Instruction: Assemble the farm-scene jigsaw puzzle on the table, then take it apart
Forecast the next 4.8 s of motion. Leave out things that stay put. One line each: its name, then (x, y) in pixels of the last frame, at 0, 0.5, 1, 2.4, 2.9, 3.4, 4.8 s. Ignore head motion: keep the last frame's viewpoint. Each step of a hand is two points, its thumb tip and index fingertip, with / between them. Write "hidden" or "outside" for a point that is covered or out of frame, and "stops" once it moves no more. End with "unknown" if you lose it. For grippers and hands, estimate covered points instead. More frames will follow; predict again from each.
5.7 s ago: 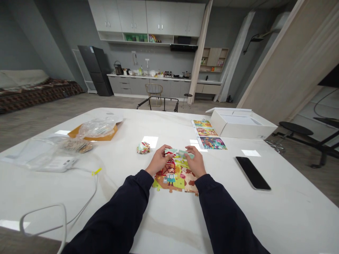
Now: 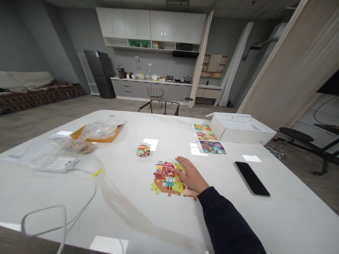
farm-scene jigsaw puzzle pieces: (171, 180) (171, 180) (171, 180) (162, 176) (159, 176) (156, 187) (165, 171)
right hand: (175, 170)/(174, 160) (172, 176)/(172, 162) (170, 179)/(172, 163) (159, 191)/(163, 172) (159, 190)/(162, 180) (163, 195)/(162, 179) (176, 171)/(177, 160)

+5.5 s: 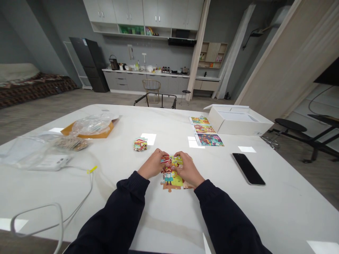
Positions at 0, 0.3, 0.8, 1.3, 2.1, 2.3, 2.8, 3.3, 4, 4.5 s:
farm-scene jigsaw puzzle pieces: (166, 160) (166, 160) (164, 157) (167, 159) (170, 165) (172, 165) (172, 159) (173, 167) (176, 166) (178, 165)
left hand: (167, 163)/(169, 157) (167, 162)/(168, 157) (169, 159)/(166, 154) (176, 162)/(171, 159) (177, 168)/(174, 165) (178, 167)/(174, 165) (178, 159)/(176, 156) (181, 170)/(178, 167) (184, 169)/(180, 166) (184, 166)/(182, 162)
right hand: (174, 166)/(175, 158) (173, 166)/(173, 157) (182, 166)/(182, 155) (183, 161)/(183, 158) (190, 169)/(191, 158) (191, 164)/(193, 157) (184, 159)/(184, 153) (192, 179)/(192, 167) (189, 166)/(191, 164) (189, 166)/(188, 160)

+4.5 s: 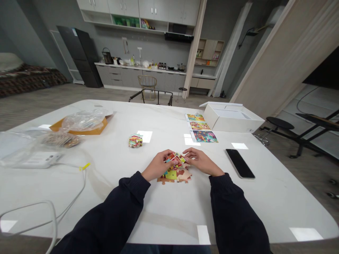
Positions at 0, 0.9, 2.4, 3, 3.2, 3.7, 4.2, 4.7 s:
farm-scene jigsaw puzzle pieces: (174, 160) (170, 157) (168, 156) (159, 151) (161, 155) (163, 155) (162, 157) (163, 154)
left hand: (179, 162)/(177, 158) (175, 155)/(173, 156) (170, 152)/(168, 154) (161, 145)/(163, 146) (164, 152)/(164, 153) stops
right hand: (184, 161)/(183, 156) (181, 156)/(182, 154) (172, 157)/(176, 153) (167, 172)/(169, 161) (170, 164)/(173, 160) (169, 162)/(172, 155) (168, 169)/(172, 164) (180, 173)/(179, 160)

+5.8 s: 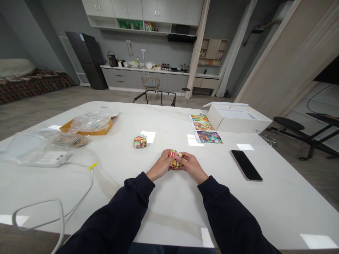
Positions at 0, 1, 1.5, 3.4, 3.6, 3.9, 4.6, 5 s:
farm-scene jigsaw puzzle pieces: (175, 159) (189, 152) (186, 139) (183, 139) stops
left hand: (177, 157)/(175, 153) (185, 156)/(192, 150) (184, 146)/(187, 138) (141, 143)/(142, 143) (141, 143)/(142, 143) (136, 141)/(138, 142) (141, 141)/(139, 137) (141, 141)/(138, 136)
right hand: (176, 156)/(176, 157) (189, 148)/(192, 146) (200, 145)/(200, 144) unknown

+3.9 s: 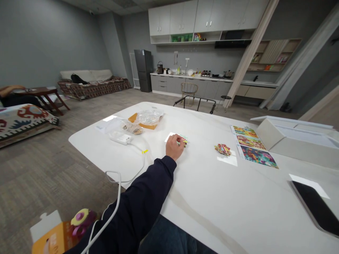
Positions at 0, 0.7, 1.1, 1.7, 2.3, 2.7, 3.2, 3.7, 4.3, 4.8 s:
red and orange puzzle piece: (180, 140) (181, 139) (182, 138) (204, 161) stops
pale green puzzle piece: hidden hidden hidden (183, 138) (183, 138) (183, 138) (182, 139) (186, 139) (212, 161) (212, 161)
left hand: (180, 140)/(181, 141) (183, 141)/(181, 137) (184, 141)/(182, 136) (202, 164)/(203, 156) (203, 162)/(204, 154) (179, 141)/(180, 134) (183, 143)/(182, 137) (186, 144)/(186, 137) (211, 167)/(212, 159) (207, 165)/(211, 159)

